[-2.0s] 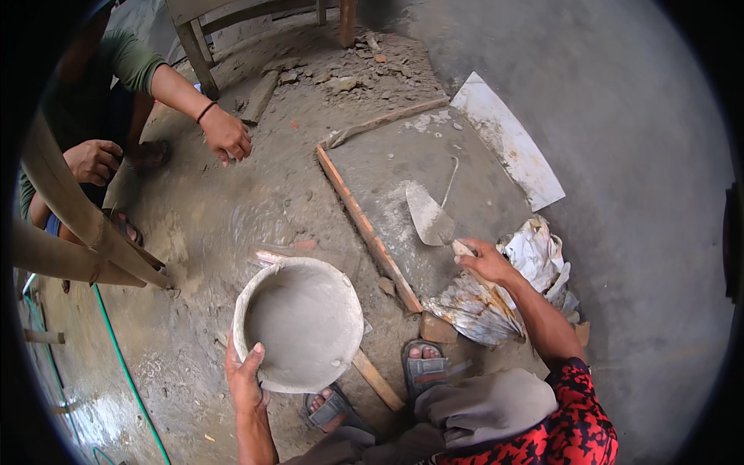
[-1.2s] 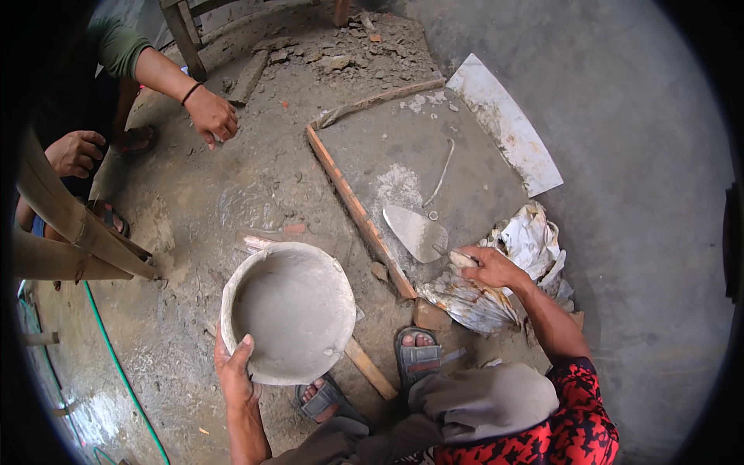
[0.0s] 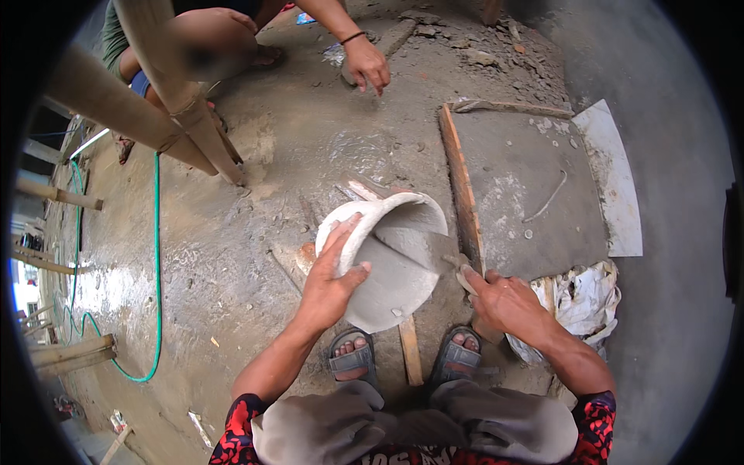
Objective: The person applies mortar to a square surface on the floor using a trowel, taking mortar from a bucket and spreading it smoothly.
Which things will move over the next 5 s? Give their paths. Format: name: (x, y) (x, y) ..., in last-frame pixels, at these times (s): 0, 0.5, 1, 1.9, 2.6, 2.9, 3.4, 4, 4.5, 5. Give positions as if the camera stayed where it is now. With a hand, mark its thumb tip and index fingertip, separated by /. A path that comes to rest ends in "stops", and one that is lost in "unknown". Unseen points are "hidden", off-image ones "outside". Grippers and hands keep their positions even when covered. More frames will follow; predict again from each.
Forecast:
white cement-coated bucket: (381, 258) (374, 273) (382, 282) (386, 270) (389, 269) (388, 270) (389, 270) (391, 270) (393, 269) (393, 279)
pointed metal trowel with wooden handle: (432, 252) (444, 266) (441, 294) (538, 312) (562, 288) (568, 268) (548, 273) (576, 261) (441, 260) (415, 293)
left hand: (367, 269)/(363, 222) (402, 292)/(408, 244) (388, 291)/(384, 236) (343, 272)/(335, 244) (347, 274)/(338, 243) (347, 277)/(338, 243) (349, 276)/(339, 243) (348, 276)/(339, 244) (371, 284)/(367, 238) (391, 306)/(406, 262)
right hand: (480, 304)/(472, 270) (474, 313)/(458, 299) (472, 329)/(465, 299) (537, 360)/(542, 343) (561, 331)/(564, 317) (568, 310)/(572, 297) (561, 313)/(566, 293) (579, 296)/(588, 278) (480, 308)/(470, 279) (449, 322)/(437, 297)

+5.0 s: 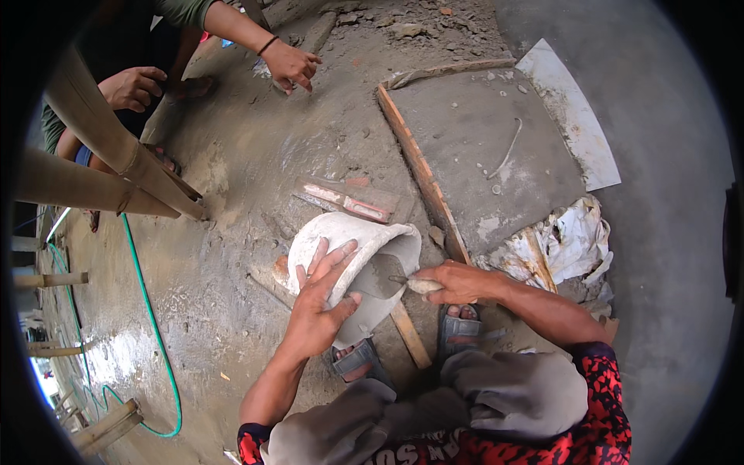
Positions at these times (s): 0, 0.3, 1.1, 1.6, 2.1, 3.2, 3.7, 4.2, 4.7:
pointed metal trowel with wooden handle: (387, 278) (381, 285) (534, 256) (552, 239) (568, 193) (557, 162) (571, 137) (568, 137) (597, 184)
left hand: (358, 299)/(358, 252) (356, 307)/(358, 262) (304, 278)/(290, 251) (309, 279)/(294, 251) stops
right hand: (430, 297)/(411, 276) (428, 308)/(413, 288) (541, 302)/(543, 284) (561, 274)/(560, 263) (571, 220)/(573, 212) (563, 187)/(562, 183) (574, 155)/(575, 153) (575, 158)/(577, 152) (598, 214)/(604, 200)

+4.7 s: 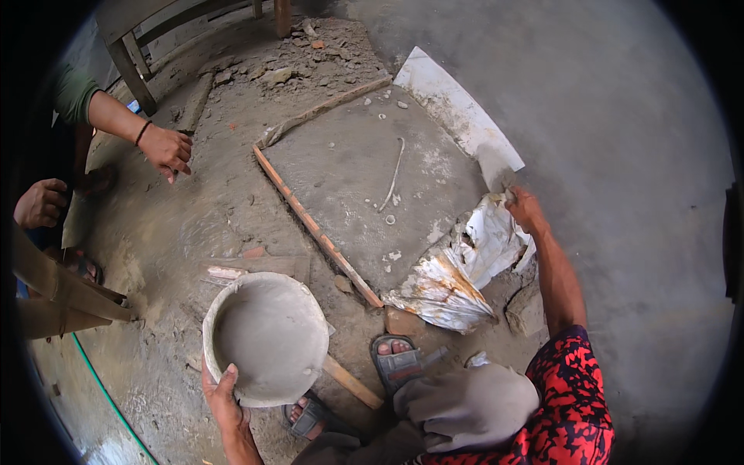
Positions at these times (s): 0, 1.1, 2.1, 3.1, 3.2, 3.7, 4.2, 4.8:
white cement-coated bucket: (266, 339) (245, 349) (267, 338) stops
pointed metal trowel with wooden handle: (500, 176) (295, 327) (452, 244) (470, 198) (455, 199) (436, 154) (431, 144) (411, 126)
left hand: (236, 369)/(214, 343) (264, 373)/(244, 332) (230, 365)/(213, 339) (235, 365)/(218, 339) (233, 365)/(218, 340) (236, 369)/(216, 341) stops
right hand: (508, 204)/(512, 188) (345, 335)/(320, 316) (472, 292)/(468, 271) (482, 230)/(481, 221) (473, 226)/(472, 216) (448, 186)/(448, 177) (446, 165)/(445, 157) (423, 153)/(423, 145)

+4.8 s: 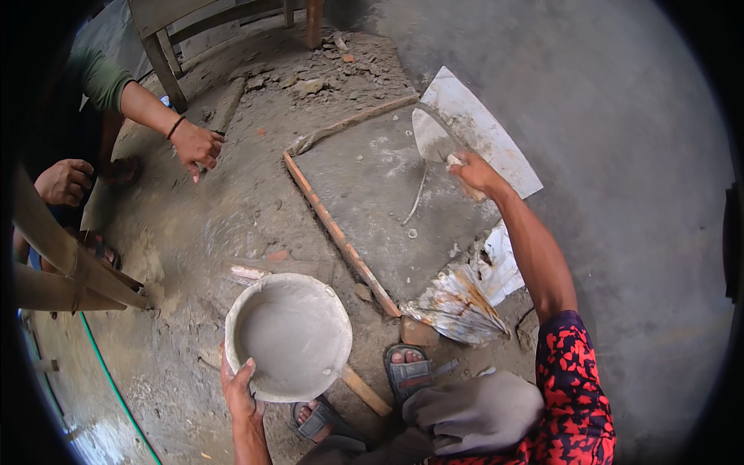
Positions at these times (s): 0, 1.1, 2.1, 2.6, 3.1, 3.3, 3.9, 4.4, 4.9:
white cement-coated bucket: (288, 337) (289, 338) (288, 336) (289, 333) (275, 335) (269, 336) (291, 341) (283, 333) (284, 333)
pointed metal trowel with wooden handle: (438, 143) (374, 168) (407, 203) (422, 188) (319, 300) (316, 302) (316, 347) (417, 283) (422, 239)
left hand: (255, 365)/(235, 334) (255, 365)/(234, 335) (257, 363)/(236, 335) (257, 363)/(236, 334) (272, 360)/(247, 320) (290, 362)/(271, 321) (286, 366)/(271, 322) (252, 358)/(235, 330) (253, 359)/(235, 330)
right hand: (449, 170)/(448, 162) (404, 197)/(403, 178) (442, 232)/(441, 210) (448, 244)/(446, 220) (379, 329)/(358, 303) (366, 331)/(343, 308) (364, 363)/(346, 343) (454, 330)/(445, 307) (447, 280)/(444, 264)

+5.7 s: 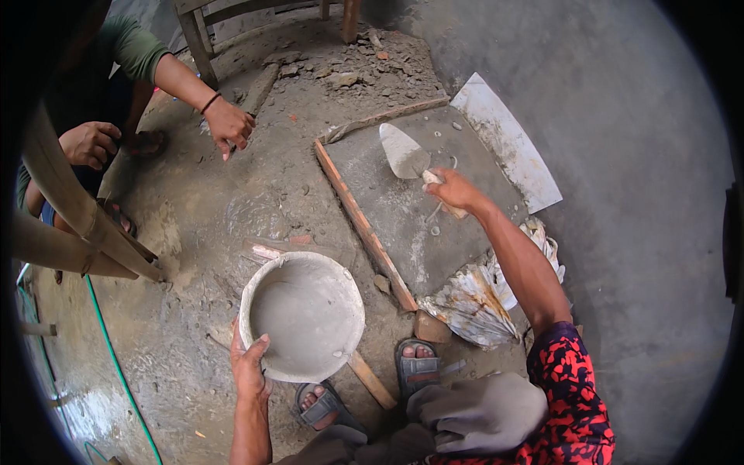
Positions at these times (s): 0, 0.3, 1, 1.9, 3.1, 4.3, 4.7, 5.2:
pointed metal trowel with wooden handle: (412, 160) (445, 147) (489, 134) (528, 167) (519, 189) (528, 219) (426, 238) (342, 311)
left hand: (269, 342)/(252, 310) (269, 342)/(253, 310) (267, 341)/(249, 311) (266, 337)/(252, 310) (266, 338)/(250, 310) (269, 338)/(255, 311) (279, 340)/(261, 308) (318, 355)/(303, 315)
right hand: (428, 193)/(429, 185) (457, 171)/(460, 168) (495, 157)/(501, 147) (519, 202)/(532, 193) (522, 194)/(518, 198) (537, 227)/(531, 225) (482, 281)/(469, 251) (394, 334)/(375, 313)

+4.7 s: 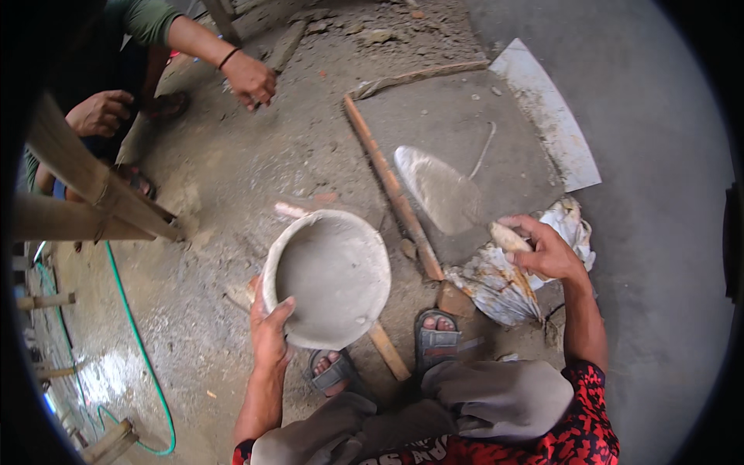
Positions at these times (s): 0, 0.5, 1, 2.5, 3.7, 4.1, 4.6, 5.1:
white cement-coated bucket: (327, 279) (316, 291) (347, 292) (320, 284) stops
pointed metal trowel with wooden handle: (456, 205) (361, 277) (364, 305) (471, 113) (453, 153) (461, 182) (489, 218) (372, 272)
left hand: (292, 306)/(275, 272) (331, 325)/(317, 282) (307, 315)/(289, 276) (281, 310)/(266, 281) (286, 311)/(268, 276) (285, 311)/(268, 279) (284, 316)/(267, 279) (331, 328)/(323, 280)
right hand: (511, 258)/(501, 224) (414, 305)/(396, 281) (427, 329)/(409, 305) (489, 137)/(487, 134) (478, 181)/(477, 169) (495, 210)/(492, 188) (523, 278)/(521, 245) (410, 301)/(390, 275)

